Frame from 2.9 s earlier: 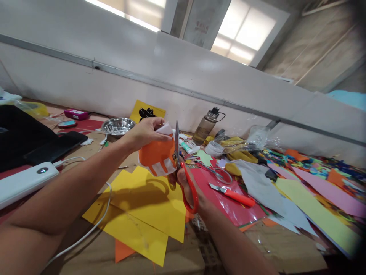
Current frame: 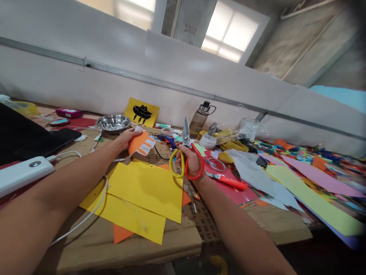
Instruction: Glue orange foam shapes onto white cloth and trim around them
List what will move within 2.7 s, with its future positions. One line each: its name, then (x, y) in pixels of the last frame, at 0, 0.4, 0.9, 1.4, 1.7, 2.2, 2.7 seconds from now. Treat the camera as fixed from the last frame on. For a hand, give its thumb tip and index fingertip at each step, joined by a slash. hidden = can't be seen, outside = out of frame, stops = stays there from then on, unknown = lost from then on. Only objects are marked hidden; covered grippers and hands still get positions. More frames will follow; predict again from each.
orange foam shape on white cloth: (141, 143) (142, 145) (143, 151) (153, 157) stops
scissors with red and yellow handles: (186, 151) (178, 156) (182, 151) (185, 153) (182, 156) (184, 153) (190, 150)
left hand: (145, 132)/(142, 130) (145, 135)/(143, 131) (149, 140)/(150, 134) (161, 143)/(159, 141) (161, 145)/(158, 145) (161, 148)/(157, 147) (159, 144)/(157, 142)
right hand: (179, 144)/(177, 147) (170, 154)/(168, 152) (170, 152)/(172, 148) (179, 146)/(175, 148) (182, 145)/(172, 151) (175, 151)/(176, 147) (179, 146)/(180, 144)

